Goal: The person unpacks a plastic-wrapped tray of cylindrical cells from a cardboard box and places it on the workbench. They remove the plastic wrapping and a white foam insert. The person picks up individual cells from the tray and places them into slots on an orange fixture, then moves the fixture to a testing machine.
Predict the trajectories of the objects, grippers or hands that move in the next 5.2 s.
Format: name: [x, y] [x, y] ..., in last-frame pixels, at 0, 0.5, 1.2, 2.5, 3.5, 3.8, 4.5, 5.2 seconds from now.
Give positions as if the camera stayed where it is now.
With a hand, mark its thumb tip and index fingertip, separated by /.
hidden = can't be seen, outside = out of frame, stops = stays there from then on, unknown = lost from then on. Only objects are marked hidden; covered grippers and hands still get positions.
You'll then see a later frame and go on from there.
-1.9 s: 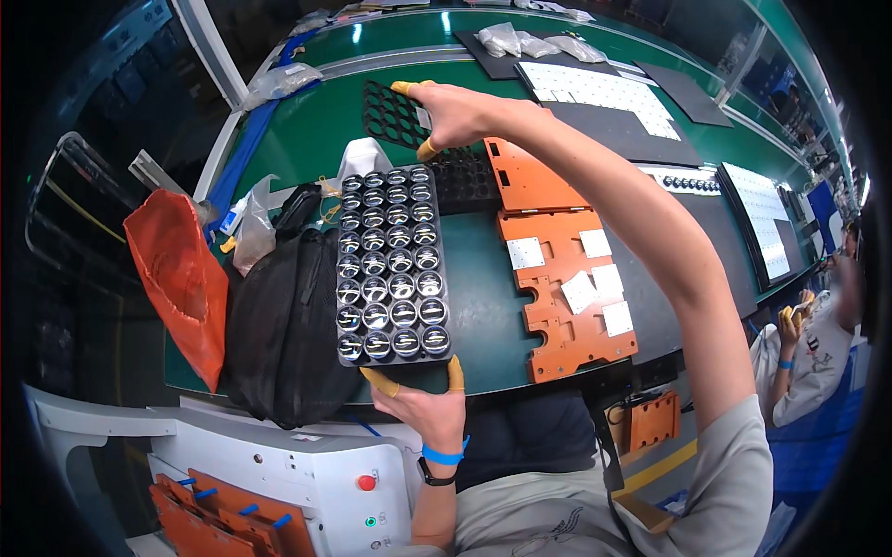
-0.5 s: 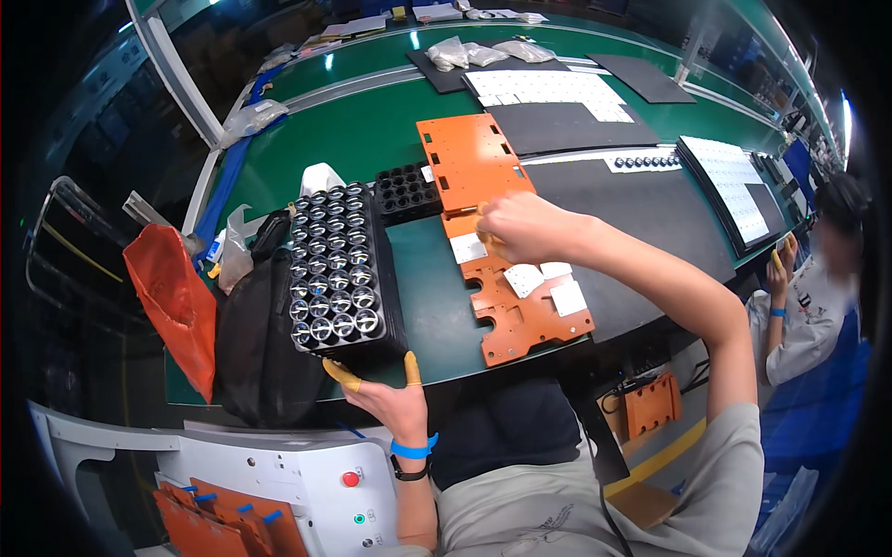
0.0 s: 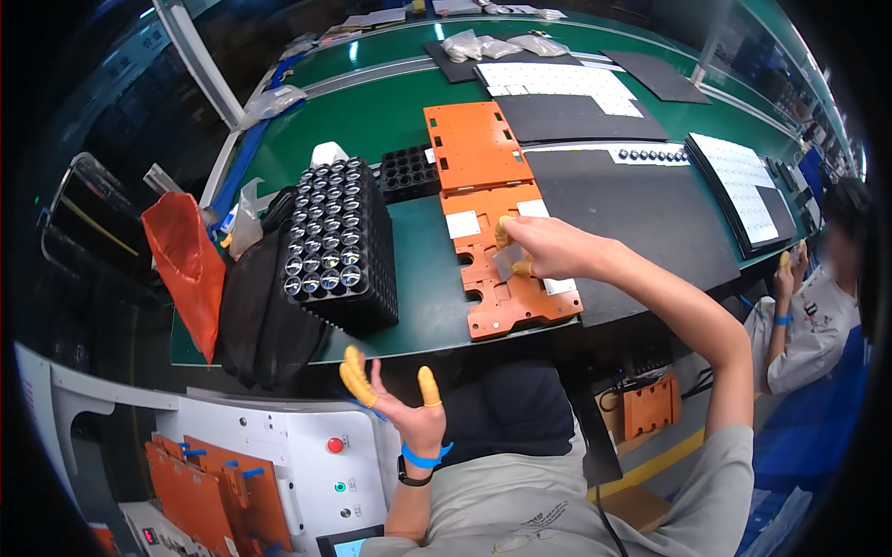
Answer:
small white square circuit board: [507, 259] [437, 320] [430, 338] [434, 344] [467, 351] [483, 349] [503, 345] [466, 256]
small white square circuit board: hidden hidden hidden [445, 374] [467, 380] [453, 364] hidden hidden
round black cell with shiny top: [350, 277] [350, 277] [350, 277] [445, 336] [461, 344] [478, 344] [496, 343] hidden
left hand: [424, 367]/[350, 359] [421, 322]/[440, 283] [403, 329]/[417, 300] [418, 344]/[439, 315] [426, 344]/[469, 327] [474, 360]/[477, 329] [496, 356]/[483, 337] [450, 260]/[438, 270]
right hand: [524, 264]/[512, 242] [463, 334]/[440, 302] [397, 300]/[401, 269] [459, 353]/[446, 327] [481, 368]/[476, 332] [491, 361]/[490, 330] [501, 363]/[509, 340] [498, 337]/[505, 327]

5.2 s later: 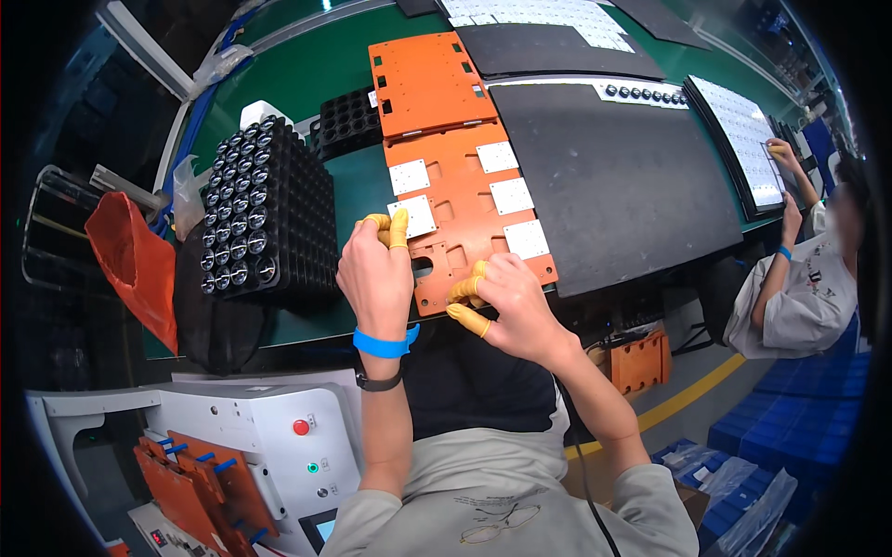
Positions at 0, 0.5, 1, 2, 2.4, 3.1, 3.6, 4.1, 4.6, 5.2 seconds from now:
small white square circuit board: hidden hidden hidden [334, 368] [381, 336] [415, 357] [446, 336] [458, 320] [417, 261] [431, 264]
round black cell with shiny top: [240, 273] [240, 273] [240, 273] [267, 265] [354, 328] [421, 345] [438, 315] hidden hidden hidden
left hand: [397, 220]/[386, 232] [406, 216]/[388, 227] [414, 219]/[396, 231] [313, 355]/[366, 310] [351, 321]/[395, 288] [430, 384]/[406, 286] [424, 322]/[444, 281] [447, 320]/[435, 304] [404, 257]/[391, 276] [423, 261]/[407, 276]
right hand: [458, 311]/[465, 299] [458, 312]/[462, 299] [456, 304]/[467, 294] [282, 241]/[299, 213] [383, 334]/[382, 301] [438, 359]/[428, 327] [452, 337]/[453, 302] [455, 334]/[447, 290] [467, 309]/[457, 275] [465, 308]/[456, 280]

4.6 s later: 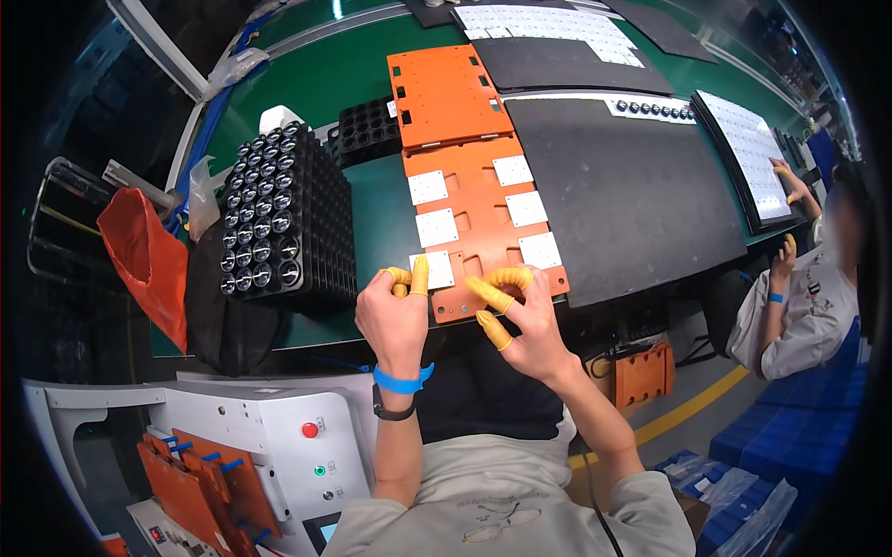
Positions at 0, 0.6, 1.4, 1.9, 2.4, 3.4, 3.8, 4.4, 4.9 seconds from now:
orange hinged fixture: [470, 181] [470, 181] [472, 185] [473, 173] [476, 220] [536, 196] outside outside outside
left hand: [420, 265]/[406, 284] [438, 270]/[421, 284] [440, 266]/[424, 286] [436, 263]/[421, 281] [421, 281]/[423, 284] [515, 447]/[448, 359] outside outside outside
right hand: [481, 317]/[472, 284] [479, 317]/[471, 289] [469, 110]/[493, 103] [476, 90]/[509, 81] [536, 265]/[528, 226] [656, 242]/[624, 202] outside [256, 508]/[246, 499] [255, 476]/[253, 481]

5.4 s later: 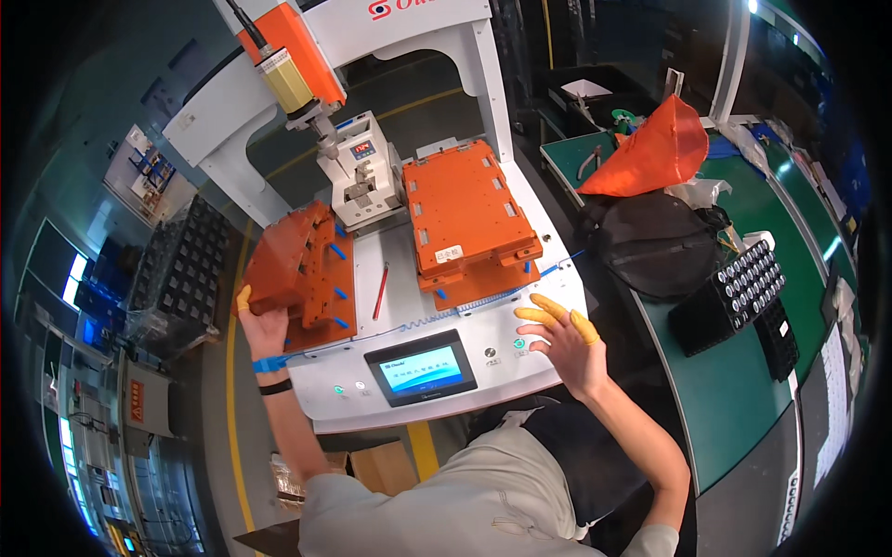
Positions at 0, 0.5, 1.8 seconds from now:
left hand: [244, 287]/[258, 276] [258, 310]/[256, 299] [377, 386]/[345, 382]
right hand: [574, 309]/[533, 299] [571, 319]/[532, 313] [487, 246]/[477, 227]

